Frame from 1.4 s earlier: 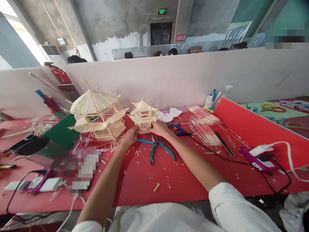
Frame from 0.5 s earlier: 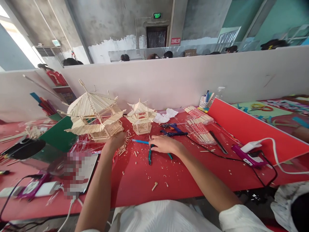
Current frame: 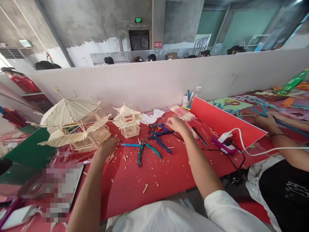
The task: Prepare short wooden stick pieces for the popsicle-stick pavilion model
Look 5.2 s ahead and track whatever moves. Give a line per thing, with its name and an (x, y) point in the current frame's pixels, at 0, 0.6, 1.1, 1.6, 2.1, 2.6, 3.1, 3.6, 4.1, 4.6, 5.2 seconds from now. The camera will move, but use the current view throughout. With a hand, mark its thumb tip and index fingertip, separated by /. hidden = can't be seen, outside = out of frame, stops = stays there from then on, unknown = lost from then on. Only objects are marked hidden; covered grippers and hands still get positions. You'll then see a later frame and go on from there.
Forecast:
left hand: (115, 144)/(117, 145) (117, 142)/(118, 145) (118, 142)/(119, 145) (120, 143)/(123, 144) stops
right hand: (167, 124)/(167, 125) (183, 124)/(178, 121) (178, 127)/(174, 124) (179, 125)/(181, 122) (182, 127)/(181, 125) (181, 125)/(178, 120) (180, 120)/(180, 117) (180, 126)/(181, 124) (181, 123)/(181, 119) (179, 121)/(181, 116) (177, 115)/(176, 114)

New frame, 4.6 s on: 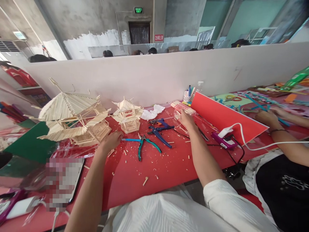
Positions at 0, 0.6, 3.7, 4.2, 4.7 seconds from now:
right hand: (180, 116)/(181, 111) (178, 110)/(176, 109) unknown

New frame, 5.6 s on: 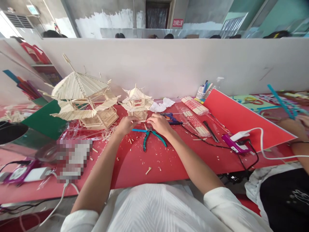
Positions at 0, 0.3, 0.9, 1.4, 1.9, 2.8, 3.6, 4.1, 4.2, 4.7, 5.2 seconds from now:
pair of wooden chopsticks: (141, 122) (141, 123) (142, 122) (147, 121) (146, 125) (145, 123) (149, 127) (151, 129) (151, 129) (148, 126) (148, 127)
clear red-printed chopstick wrapper: hidden hidden hidden (147, 121) (142, 126) (139, 125) (126, 128) (104, 152) stops
left hand: (141, 121)/(141, 123) (145, 124)/(144, 125) (143, 123)/(144, 125) (135, 122)/(135, 124) (139, 126)/(138, 128) (141, 126)/(138, 120) (125, 125)/(125, 126) (144, 129)/(146, 127) (143, 129)/(146, 128) (119, 128)/(124, 130) (116, 129)/(120, 129)
right hand: (148, 122)/(147, 123) (145, 124)/(143, 126) (146, 123)/(145, 124) (162, 119)/(161, 121) (154, 125)/(155, 128) (150, 126)/(152, 129) (152, 132)/(153, 133) (147, 131)/(148, 132) stops

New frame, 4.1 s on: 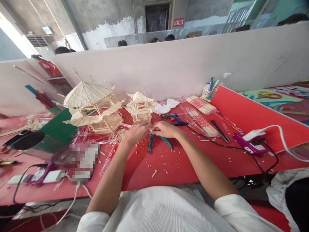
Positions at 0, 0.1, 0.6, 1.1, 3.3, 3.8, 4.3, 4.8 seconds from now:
pair of wooden chopsticks: (155, 131) (155, 131) (153, 128) (152, 129) (154, 130) (156, 125) (162, 128) (167, 138)
left hand: (148, 131)/(151, 129) (148, 131)/(151, 130) (125, 131)/(129, 133) (122, 132)/(125, 132) (111, 140)/(114, 140) (107, 132)/(102, 131) (138, 122)/(132, 115) (133, 135)/(130, 131)
right hand: (152, 133)/(153, 134) (152, 133)/(153, 134) (153, 131)/(154, 132) (153, 131)/(154, 133) (155, 132)/(156, 134) (159, 128)/(159, 131) (166, 133)/(166, 134) (166, 140)/(166, 140)

